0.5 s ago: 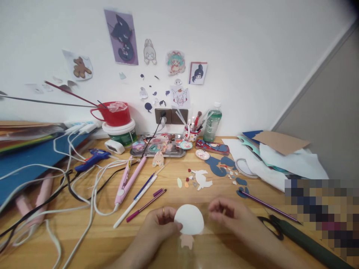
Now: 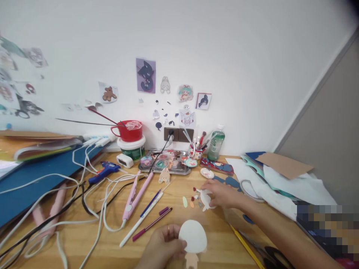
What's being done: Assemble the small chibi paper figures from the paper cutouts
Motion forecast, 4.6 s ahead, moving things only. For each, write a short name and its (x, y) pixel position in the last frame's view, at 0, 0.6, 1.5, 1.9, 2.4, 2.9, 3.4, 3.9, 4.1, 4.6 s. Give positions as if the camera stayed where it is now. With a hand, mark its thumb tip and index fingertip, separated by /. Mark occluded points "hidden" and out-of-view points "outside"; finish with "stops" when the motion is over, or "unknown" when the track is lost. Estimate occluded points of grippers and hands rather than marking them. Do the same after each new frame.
peach paper doll base with white oval head: (192, 241) (193, 242) (191, 248) (193, 249) (192, 245) (191, 243) (194, 248) (196, 248) (196, 249) (196, 246)
white paper hair cutout with pointed ears: (205, 199) (209, 197) (188, 233) (195, 234) (196, 230) (204, 228) (194, 239) (195, 237) (195, 236) (196, 234)
left hand: (189, 241)/(187, 236) (190, 243)/(187, 238) (191, 245)/(189, 240) (191, 247)/(191, 244) (191, 246)/(191, 237) (190, 244)/(190, 238) (192, 249)/(194, 241) (191, 252)/(194, 241) (192, 250)/(194, 242) (184, 232)/(191, 235)
right hand: (212, 205)/(200, 191) (207, 193)/(207, 188) (193, 225)/(185, 213) (202, 221)/(197, 212) (204, 216)/(209, 224) (207, 214)/(208, 219) (198, 221)/(201, 225) (200, 220)/(200, 223) (200, 219)/(200, 222) (201, 218)/(200, 220)

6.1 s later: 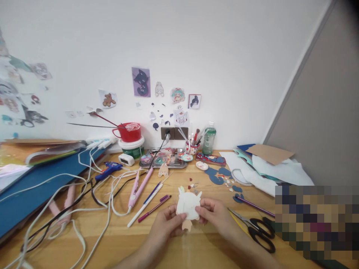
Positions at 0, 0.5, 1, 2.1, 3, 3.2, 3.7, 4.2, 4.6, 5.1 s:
left hand: (189, 214)/(188, 211) (188, 213)/(188, 216) (188, 216)/(190, 215) (189, 217)/(190, 218) (188, 216)/(192, 213) (188, 216)/(192, 213) (188, 217)/(192, 214) (186, 221)/(190, 215) (187, 212)/(189, 216) (187, 212)/(190, 216)
right hand: (195, 206)/(196, 214) (195, 206)/(196, 186) (196, 205)/(192, 192) (198, 202)/(192, 194) (197, 202)/(192, 197) (197, 203)/(193, 197) (197, 203)/(192, 198) (197, 203)/(193, 198) (195, 205)/(191, 199) (195, 203)/(194, 191)

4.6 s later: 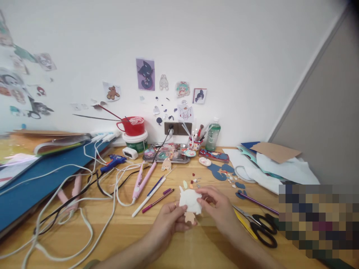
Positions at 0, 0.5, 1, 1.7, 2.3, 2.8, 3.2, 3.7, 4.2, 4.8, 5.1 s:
white paper hair cutout with pointed ears: (190, 199) (191, 199) (189, 196) (189, 198) (188, 196) (189, 199) (190, 199) (191, 201) (191, 202) (194, 217) (194, 222)
left hand: (190, 205)/(193, 209) (191, 205)/(194, 209) (189, 202)/(191, 206) (187, 200)/(188, 204) (186, 199)/(188, 202) (188, 202)/(189, 209) (188, 202)/(191, 208) (188, 203)/(190, 213) (186, 202)/(191, 215) (177, 220)/(188, 204) (183, 219)/(192, 207)
right hand: (199, 199)/(195, 193) (199, 197)/(197, 185) (195, 201)/(193, 202) (196, 202)/(193, 201) (199, 200)/(195, 190) (197, 201)/(195, 198) (198, 200)/(193, 198) (199, 200)/(198, 205) (200, 200)/(201, 209) (210, 206)/(206, 197) (203, 215)/(196, 215)

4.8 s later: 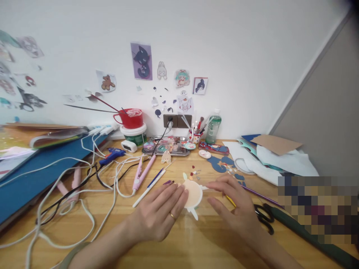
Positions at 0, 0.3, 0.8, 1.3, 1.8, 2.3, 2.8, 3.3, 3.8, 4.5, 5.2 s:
peach paper doll base with white oval head: (192, 194) (193, 199) (196, 211) (196, 217) (194, 218) (192, 210) (192, 209) (197, 216) stops
left hand: (177, 210)/(188, 195) (183, 210)/(192, 198) (194, 209)/(188, 229) (195, 208)/(189, 229) (196, 208)/(197, 225) (190, 199)/(195, 211) (191, 199)/(195, 212) (186, 210)/(192, 213) (187, 210)/(192, 215) (189, 202)/(190, 209) (194, 174)/(193, 170)
right hand: (210, 197)/(206, 188) (203, 206)/(196, 205) (195, 208)/(191, 200) (215, 180)/(212, 189) (219, 165)/(218, 167) (208, 178)/(208, 178) (198, 194)/(194, 184) (198, 203)/(192, 193) (205, 198)/(201, 200) (206, 213)/(204, 216) (208, 211)/(206, 217)

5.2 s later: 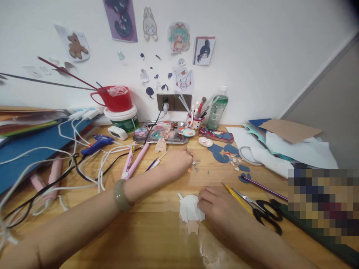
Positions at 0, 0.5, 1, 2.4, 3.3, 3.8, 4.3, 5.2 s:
small dark red paper oval: (187, 164) (185, 162) (179, 214) (180, 218) (175, 211) (175, 211) (177, 211) (179, 213)
left hand: (192, 166)/(191, 161) (185, 163)/(183, 163) (177, 212)/(175, 218) (173, 223)/(178, 220) (173, 214)/(176, 211) (176, 212)/(178, 211) stops
right hand: (207, 210)/(204, 217) (198, 210)/(202, 216) (198, 208)/(203, 216) (196, 217)/(196, 208) (199, 212)/(193, 206) (201, 205)/(193, 196) stops

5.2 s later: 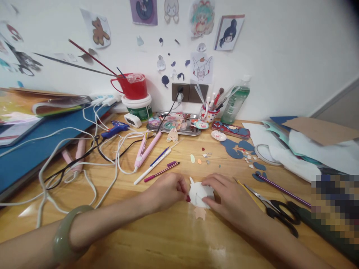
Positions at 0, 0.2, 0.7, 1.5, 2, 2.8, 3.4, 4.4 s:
left hand: (186, 197)/(188, 197) (184, 196)/(186, 197) (185, 197)/(187, 195) (183, 196)/(185, 195) (187, 190)/(189, 195) (183, 204)/(185, 192) (184, 201)/(184, 192) (188, 163)/(189, 163)
right hand: (209, 195)/(203, 187) (206, 196)/(202, 188) (205, 197)/(201, 189) (206, 195)/(200, 185) (210, 190)/(205, 179) (207, 194)/(199, 183) (206, 194)/(198, 184) (212, 150)/(210, 152)

